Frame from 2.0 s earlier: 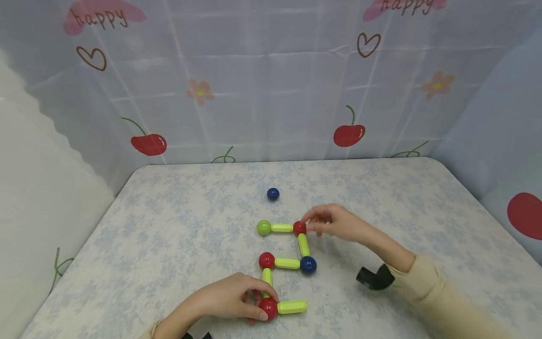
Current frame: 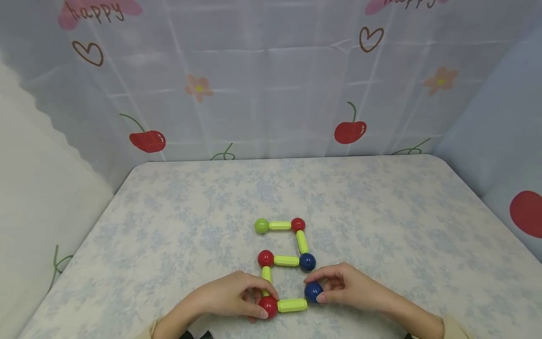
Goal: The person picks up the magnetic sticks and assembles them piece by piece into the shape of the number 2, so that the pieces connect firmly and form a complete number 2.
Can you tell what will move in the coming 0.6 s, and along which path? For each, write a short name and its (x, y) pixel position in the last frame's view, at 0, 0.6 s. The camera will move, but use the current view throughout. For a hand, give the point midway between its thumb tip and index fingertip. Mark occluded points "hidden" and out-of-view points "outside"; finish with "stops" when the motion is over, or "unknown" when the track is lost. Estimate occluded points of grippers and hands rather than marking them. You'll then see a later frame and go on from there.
blue magnetic ball: (313, 292) (316, 304)
right hand: (313, 290) (317, 303)

